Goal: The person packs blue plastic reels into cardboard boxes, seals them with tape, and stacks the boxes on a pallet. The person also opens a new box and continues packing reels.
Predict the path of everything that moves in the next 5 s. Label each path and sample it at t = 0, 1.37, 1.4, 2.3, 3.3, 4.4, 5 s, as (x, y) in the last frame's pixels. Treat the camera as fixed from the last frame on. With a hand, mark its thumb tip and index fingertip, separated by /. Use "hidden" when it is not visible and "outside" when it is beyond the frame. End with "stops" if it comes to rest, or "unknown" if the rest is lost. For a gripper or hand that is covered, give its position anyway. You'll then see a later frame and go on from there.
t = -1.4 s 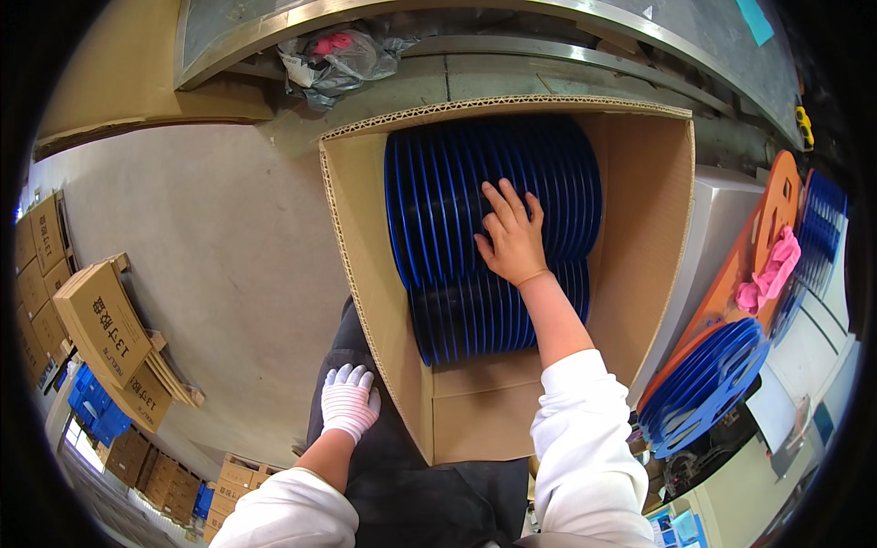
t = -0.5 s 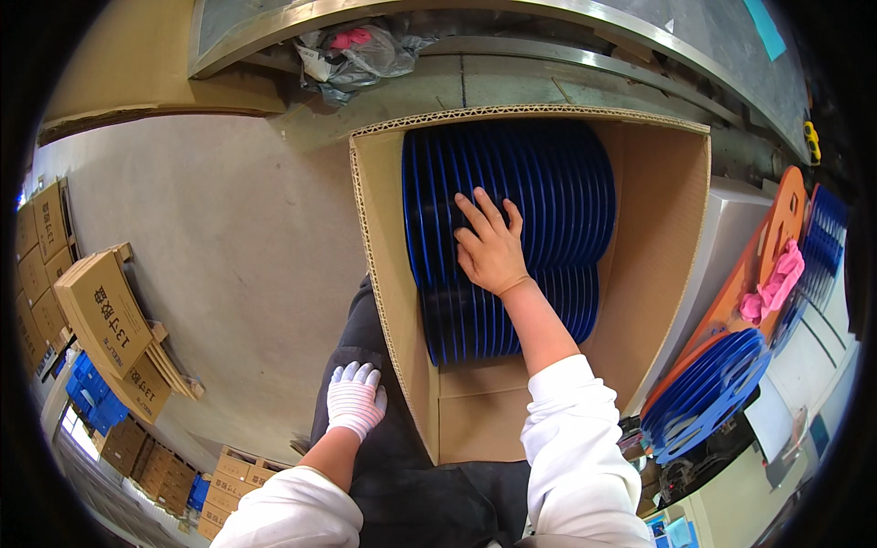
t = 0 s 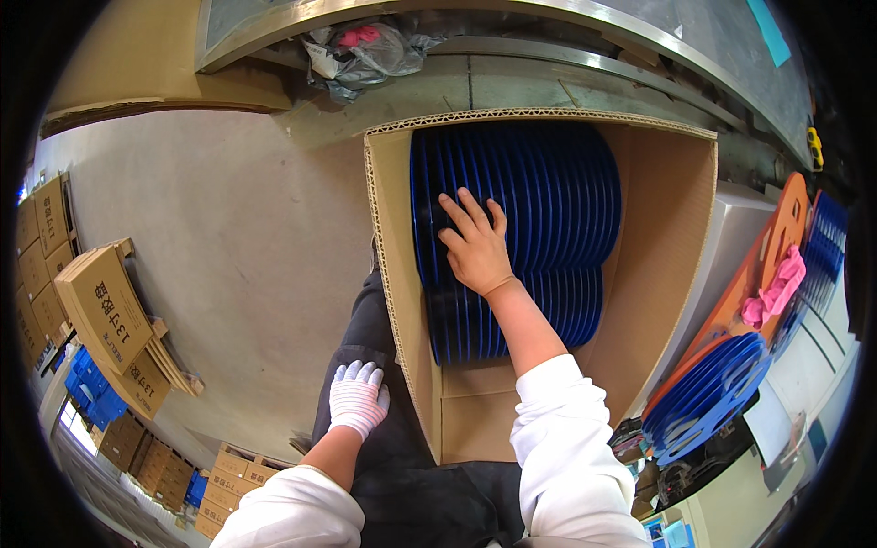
blue plastic reel: (714, 403) (717, 408) (717, 408) outside outside (700, 509) (693, 487)
left hand: (384, 389)/(378, 372) (312, 347)/(313, 340) (304, 345)/(306, 340) (690, 505)/(768, 464) (737, 489)/(727, 465) (374, 396)/(384, 376) (488, 510)/(500, 485)
right hand: (451, 246)/(446, 238) (638, 438)/(665, 434) (639, 437)/(663, 433) outside outside (699, 546)/(697, 547) (702, 530)/(697, 529)

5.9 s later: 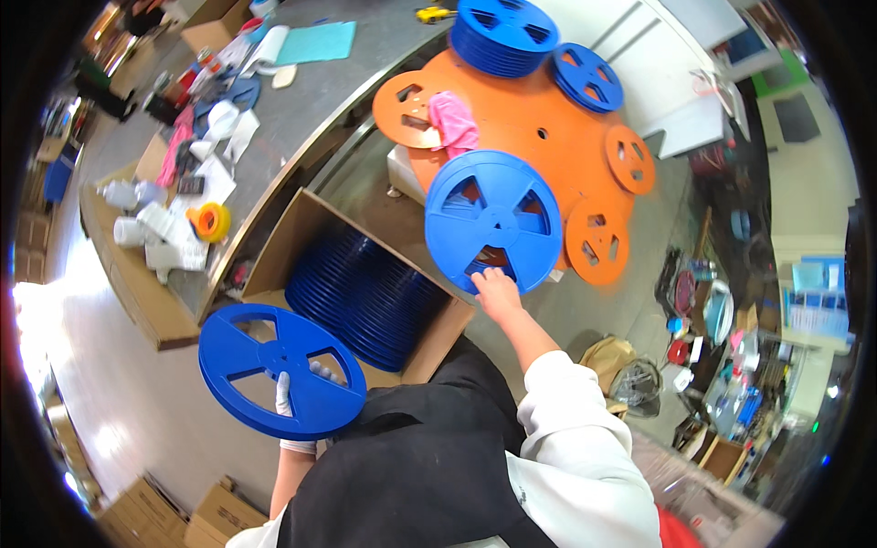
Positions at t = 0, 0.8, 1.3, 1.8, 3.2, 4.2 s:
blue plastic reel: (281, 364) (259, 364) (252, 380) (259, 373) (292, 345) (290, 337)
blue plastic reel: (496, 225) (429, 229) (397, 271) (398, 271) (364, 334) (362, 346)
left hand: (282, 371)/(313, 365) (261, 369)/(287, 355) (258, 382)/(283, 367) (268, 376)/(295, 365) (302, 349)/(308, 345) (298, 341)/(305, 339)
right hand: (477, 298)/(476, 284) (469, 306)/(475, 287) (525, 285)/(504, 278) (522, 278)/(499, 275) (385, 330)/(389, 331) (386, 369)/(385, 357)

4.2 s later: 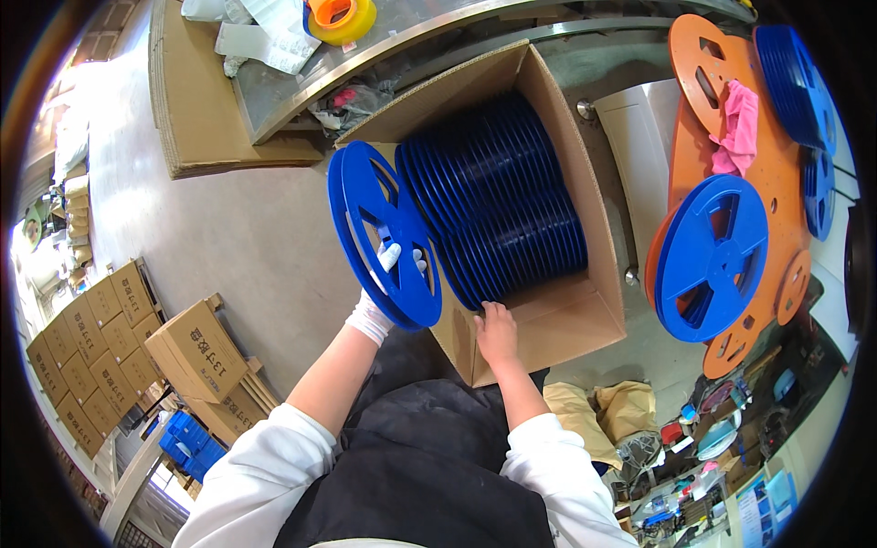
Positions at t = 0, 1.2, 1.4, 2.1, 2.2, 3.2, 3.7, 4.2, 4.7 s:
blue plastic reel: (388, 233) (419, 193) (419, 193) (413, 185) (417, 183) (429, 196) (417, 195) stops
left hand: (397, 246)/(403, 238) (381, 243)/(361, 222) (368, 262)/(351, 249) (413, 331)/(409, 314) (416, 333)/(412, 316) (425, 330)/(423, 318) (423, 327)/(420, 314) (395, 277)/(393, 268) (349, 155)/(364, 135)
right hand: (476, 318)/(483, 302) (498, 329)/(505, 314) (506, 327)/(513, 313) (432, 215)/(431, 206) (441, 210)/(438, 200) (438, 197)/(433, 161) (534, 342)/(551, 311) (521, 257)/(553, 261) (522, 281)/(542, 263)

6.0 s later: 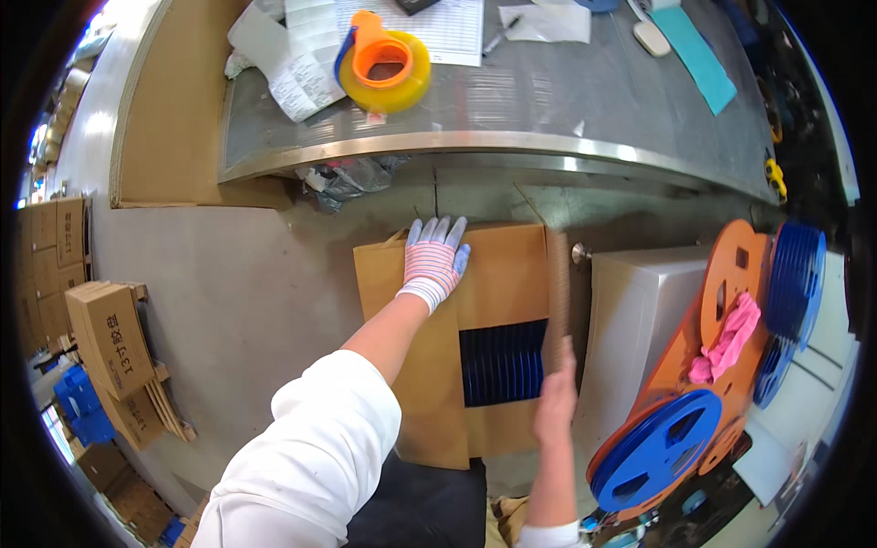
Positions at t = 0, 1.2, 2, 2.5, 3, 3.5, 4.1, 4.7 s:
cardboard box: (466, 342) (461, 328) (467, 335) (456, 332) (456, 332) (456, 332) (458, 330) (448, 339)
orange and blue tape dispenser: (382, 66) (382, 66) (557, 269) (475, 343) (467, 346) (469, 334) (464, 327) (470, 477)
left hand: (463, 250)/(459, 220) (476, 268)/(486, 239) (471, 258)/(476, 236) (452, 258)/(445, 286) (453, 274)/(455, 276) (453, 189)/(443, 190) (471, 247)/(475, 214) (472, 440)/(494, 426)
right hand: (542, 372)/(562, 342) (469, 341)/(492, 315) (619, 301)/(579, 251) (493, 375)/(481, 357) (477, 381)/(480, 369) (472, 353)/(479, 360) (467, 336)/(476, 348) (458, 494)/(473, 484)

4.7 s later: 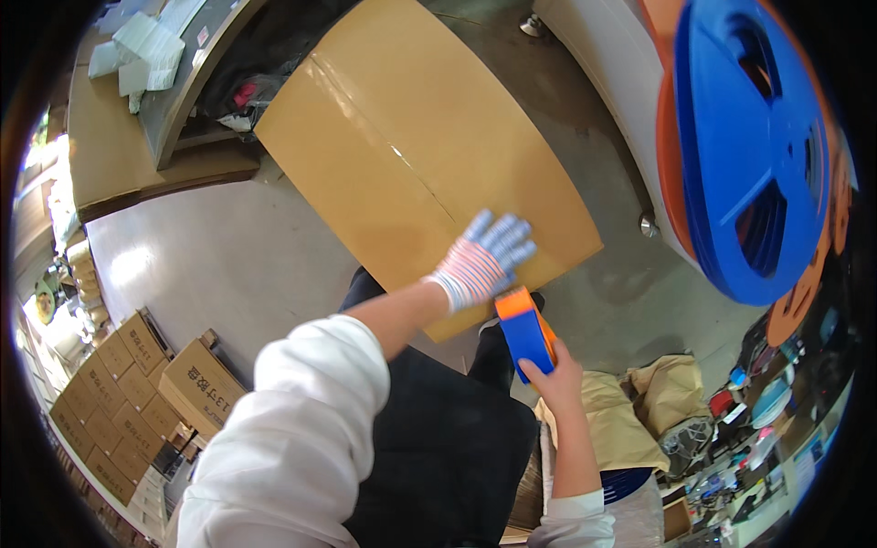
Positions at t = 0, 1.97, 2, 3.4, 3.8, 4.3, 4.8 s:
cardboard box: (422, 171) (383, 142) (383, 141) (452, 232) (391, 282) (260, 378) (246, 419)
orange and blue tape dispenser: (526, 334) outside outside hidden outside stops
left hand: (509, 278)/(528, 246) (368, 65)/(353, 35) (368, 63)/(353, 34) (355, 98)/(358, 118) (245, 202)/(269, 210) (226, 395)/(243, 381) (311, 456)/(319, 444)
right hand: (520, 366)/(545, 347) outside outside (599, 335)/(586, 322) (603, 356)/(589, 340) (346, 200)/(384, 185) (159, 320)/(179, 299)

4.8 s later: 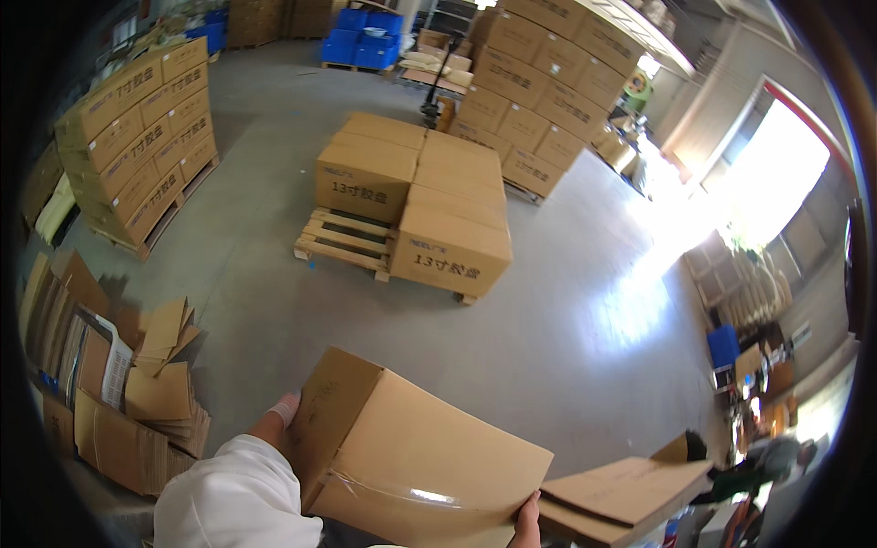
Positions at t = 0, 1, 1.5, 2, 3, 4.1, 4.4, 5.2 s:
cardboard box: (411, 459) (302, 278) (324, 273) (335, 279) (343, 230) (453, 219) stops
left hand: (298, 388)/(300, 397) (238, 251)/(238, 264) (273, 205)/(271, 216) (294, 206)/(292, 217) (295, 183)/(285, 183) (445, 354)/(438, 353) (524, 454)/(516, 450) (611, 501)/(607, 495)
right hand: (537, 490)/(523, 495) (405, 217)/(406, 232) (413, 216)/(414, 227) (410, 210)/(414, 217) (389, 251)/(389, 271) (379, 486)/(374, 486) outside outside

